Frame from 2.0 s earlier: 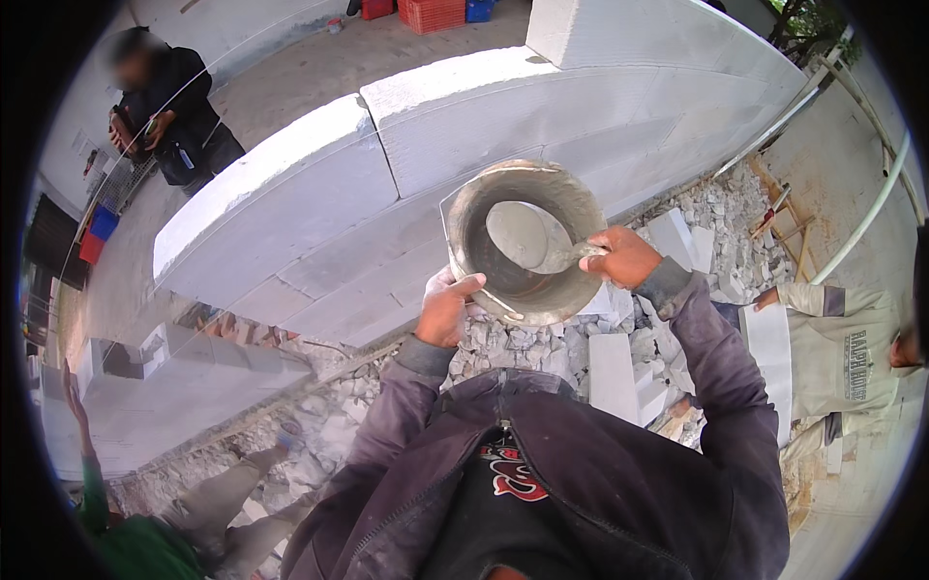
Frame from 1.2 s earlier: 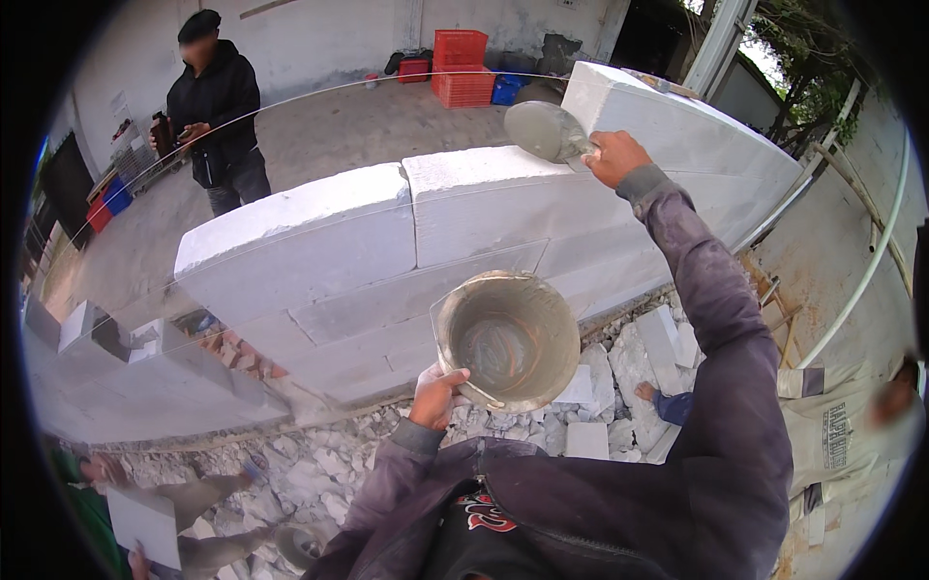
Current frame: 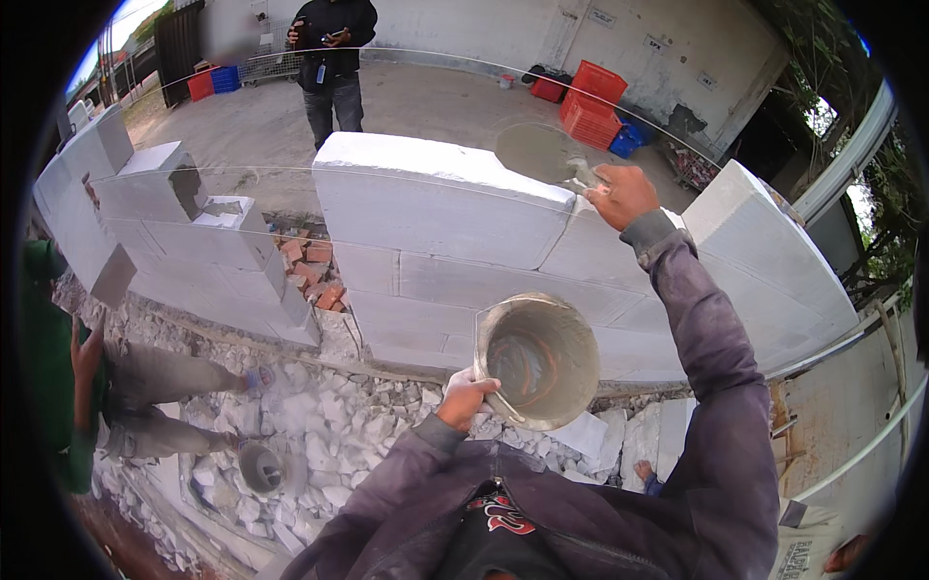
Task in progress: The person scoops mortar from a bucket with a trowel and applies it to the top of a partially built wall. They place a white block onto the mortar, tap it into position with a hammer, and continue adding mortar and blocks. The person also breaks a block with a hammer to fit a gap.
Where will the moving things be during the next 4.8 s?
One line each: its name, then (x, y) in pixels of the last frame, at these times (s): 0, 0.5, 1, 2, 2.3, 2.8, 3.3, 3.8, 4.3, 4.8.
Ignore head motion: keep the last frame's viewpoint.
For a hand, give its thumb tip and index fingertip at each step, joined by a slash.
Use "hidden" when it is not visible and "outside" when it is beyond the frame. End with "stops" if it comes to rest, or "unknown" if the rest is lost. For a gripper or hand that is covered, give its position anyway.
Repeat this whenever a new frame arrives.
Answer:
mortar-stained bucket: (536, 361) (508, 361) (495, 354) (568, 350) (578, 349) (614, 326) (579, 361) (484, 360) (467, 356) (464, 356)
round-bladed trowel with wooden handle: (549, 158) (488, 129) (529, 240) (571, 329) (570, 341) (617, 356) (543, 374) (571, 229) (487, 129) (417, 111)
left hand: (498, 384)/(500, 372) (469, 386)/(472, 374) (451, 382)/(453, 369) (529, 365)/(534, 346) (522, 372)/(527, 350) (565, 376)/(572, 342) (519, 391)/(522, 370) (444, 394)/(444, 380) (431, 392)/(433, 380) (430, 391)/(432, 379)
right hand: (589, 188)/(598, 169) (533, 173)/(538, 154) (577, 301)/(581, 287) (581, 359)/(584, 353) (589, 383)/(593, 370) (645, 374)/(651, 372) (566, 395)/(554, 402) (625, 262)/(625, 281) (526, 162)/(537, 153) (459, 152)/(471, 136)

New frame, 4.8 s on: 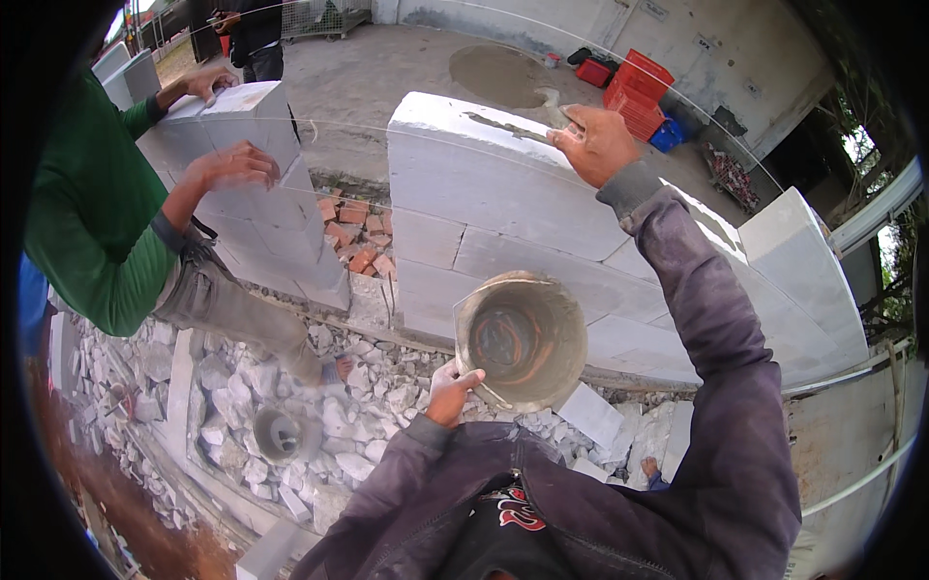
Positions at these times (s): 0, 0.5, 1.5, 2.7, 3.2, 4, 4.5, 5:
mortar-stained bucket: (520, 341) (532, 325) (597, 334) (679, 341) (705, 338) (696, 311) (721, 305) (736, 326)
round-bladed trowel with wooden handle: (511, 83) (572, 308) (587, 348) (666, 347) (724, 311) (720, 286) (695, 304) (748, 311)
left hand: (481, 373)/(483, 361) (489, 367)/(489, 352) (552, 356)/(555, 334) (622, 355)/(626, 338) (644, 346)/(650, 334) (637, 322)/(642, 299) (666, 317)/(673, 293) (694, 325)/(702, 290)
right hand: (554, 134)/(564, 119) (603, 363)/(606, 347) (600, 398)/(604, 376) (655, 400)/(663, 386) (699, 378)/(715, 360) (701, 356)/(716, 331) (690, 367)/(699, 347) (732, 357)/(738, 350)

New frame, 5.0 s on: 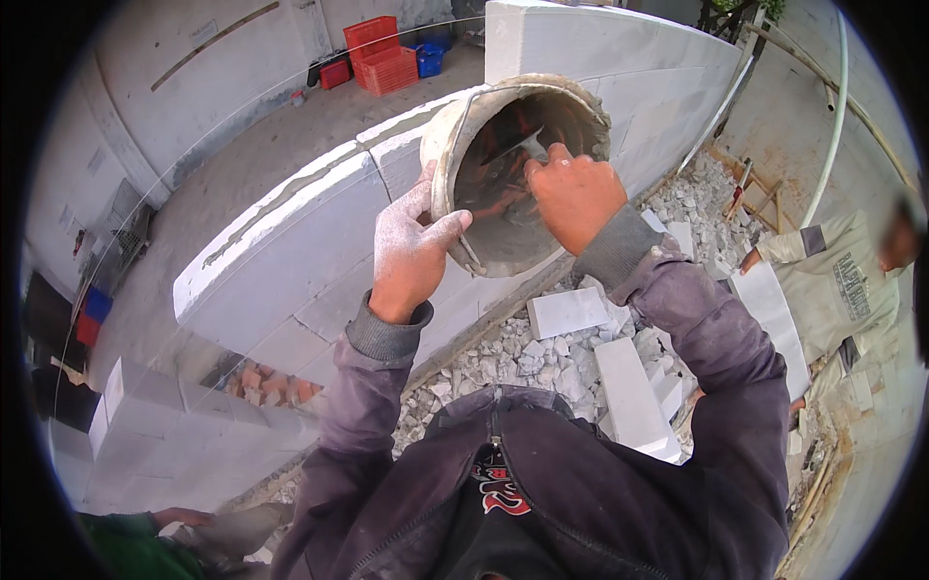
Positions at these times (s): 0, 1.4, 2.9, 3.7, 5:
mortar-stained bucket: (514, 171) (529, 212) (517, 265) (552, 208) (563, 183)
round-bladed trowel with wooden handle: (520, 144) (512, 247) (571, 95) (545, 196) (582, 222)
left hand: (465, 219)/(452, 181) (485, 279)/(481, 261) (500, 307)/(494, 301) (513, 262)/(510, 247) (526, 245)/(519, 216)
right hand: (551, 192)/(550, 181) (548, 244)/(551, 263) (616, 104)/(600, 113) (584, 221)/(581, 214) (612, 255)/(614, 236)

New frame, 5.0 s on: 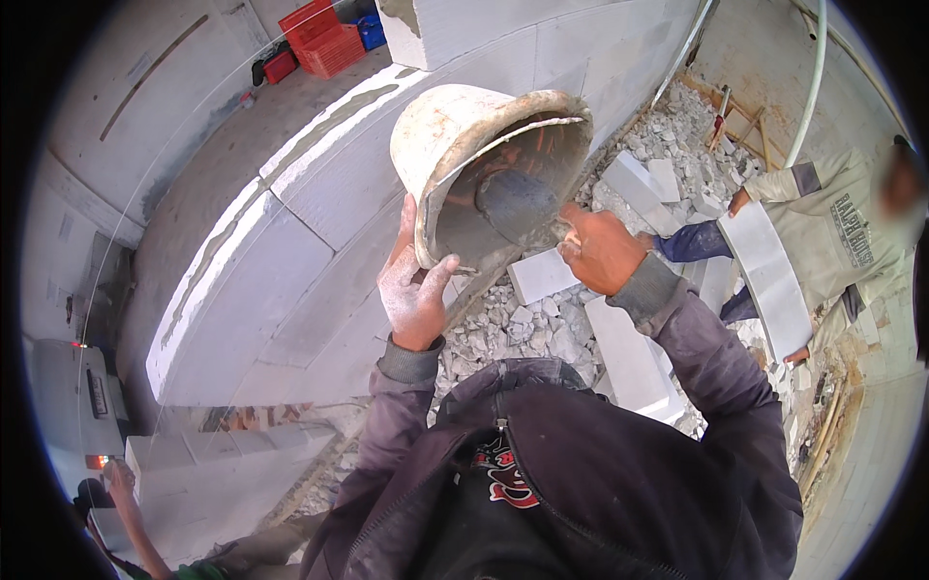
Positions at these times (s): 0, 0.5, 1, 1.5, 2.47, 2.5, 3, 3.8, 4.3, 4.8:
mortar-stained bucket: (489, 174) (475, 176) (463, 236) (493, 267) (526, 268) (528, 268) (511, 284) (497, 302) (493, 305) (482, 306)
round-bladed trowel with wooden handle: (525, 210) (437, 240) (485, 172) (420, 46) (420, 47) (429, 45) (428, 38) (394, 32) (366, 21) (361, 42)
left hand: (455, 261)/(442, 225) (446, 270)/(440, 253) (451, 297)/(447, 288) (481, 322)/(478, 312) (507, 316)/(506, 303) (509, 318)/(508, 305) (492, 331)/(490, 315) (480, 348)/(481, 334) (485, 350)/(484, 336) (472, 348)/(471, 334)
right hand: (567, 246)/(567, 221) (480, 255)/(479, 250) (569, 203)/(562, 187) (473, 33)/(475, 46) (464, 66)/(449, 51) (476, 68)/(463, 53) (470, 44)/(461, 36) (420, 34)/(417, 27) (362, 16)/(366, 11) (372, 32)/(375, 28)

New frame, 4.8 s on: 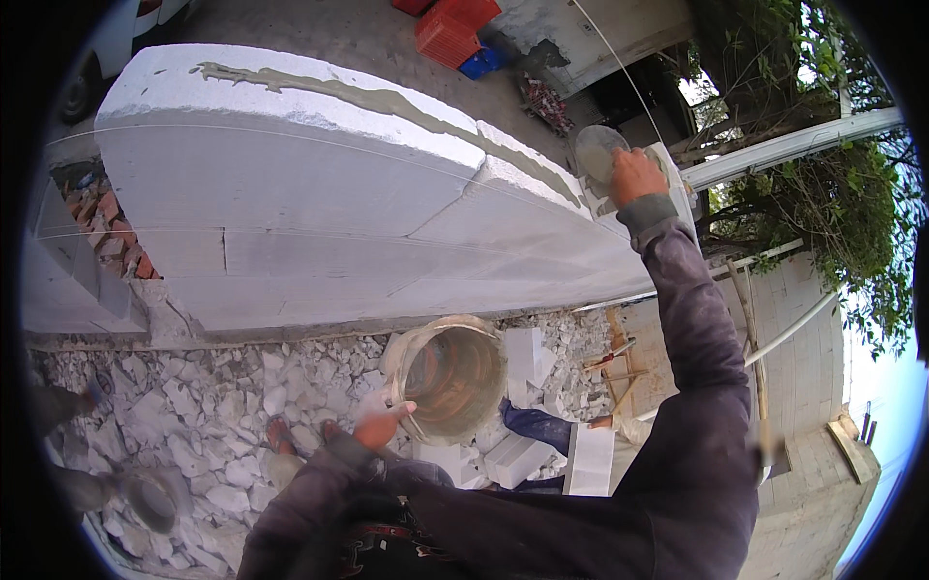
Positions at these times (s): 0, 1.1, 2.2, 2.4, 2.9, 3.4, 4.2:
mortar-stained bucket: (446, 380) (456, 370) (452, 369) (448, 364) (438, 362) (412, 372) (460, 356)
round-bladed trowel with wooden handle: (602, 157) (663, 154) (651, 134) (687, 122) (649, 224) (629, 160) (595, 300)
left hand: (411, 406)/(413, 392) (415, 393)/(418, 381) (420, 391)/(421, 379) (414, 387)/(417, 377) (402, 379)/(405, 369) (373, 391)/(375, 381) (417, 379)/(418, 365)
right hand: (619, 167)/(618, 164) (715, 162)/(699, 148) (697, 142)/(693, 139) (719, 145)/(721, 146) (652, 291)/(642, 289) (586, 146)/(592, 155) (592, 374)/(589, 365)

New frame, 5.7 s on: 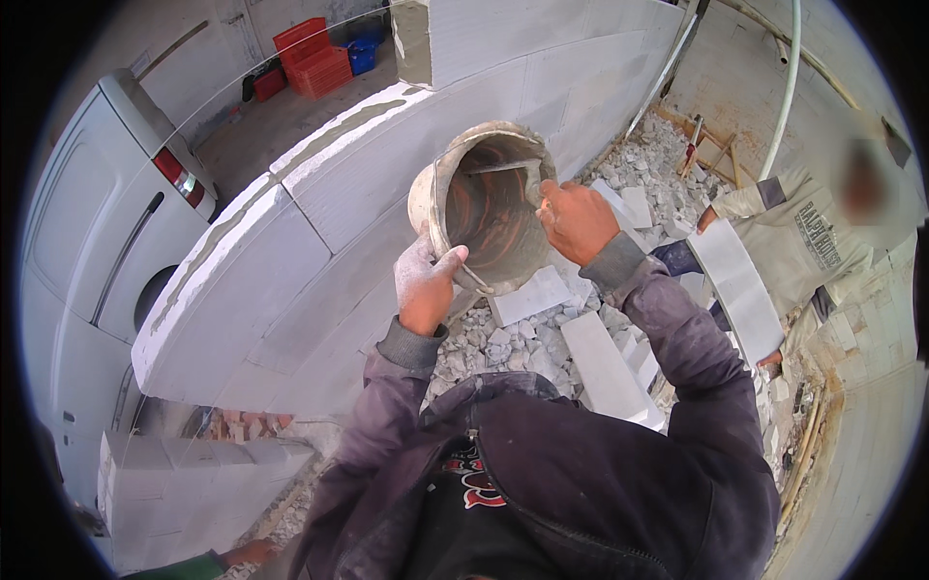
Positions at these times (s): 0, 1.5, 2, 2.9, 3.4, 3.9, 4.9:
mortar-stained bucket: (485, 207) (528, 199) (505, 196) (459, 299) (423, 327) (414, 337) (480, 266)
round-bladed trowel with wooden handle: (517, 167) (522, 222) (586, 202) (403, 120) (252, 163) (393, 268) (465, 253)
left hand: (459, 252)/(456, 237) (473, 270)/(468, 247) (475, 269)/(462, 235) (441, 345)/(438, 333) (415, 373)/(410, 360) (398, 380)/(396, 370) (440, 302)/(440, 291)
right hand: (545, 210)/(546, 194) (561, 230)/(561, 249) (609, 256)/(619, 245) (474, 159)/(471, 141) (310, 155)/(299, 136) (452, 292)/(448, 270) (501, 279)/(493, 271)

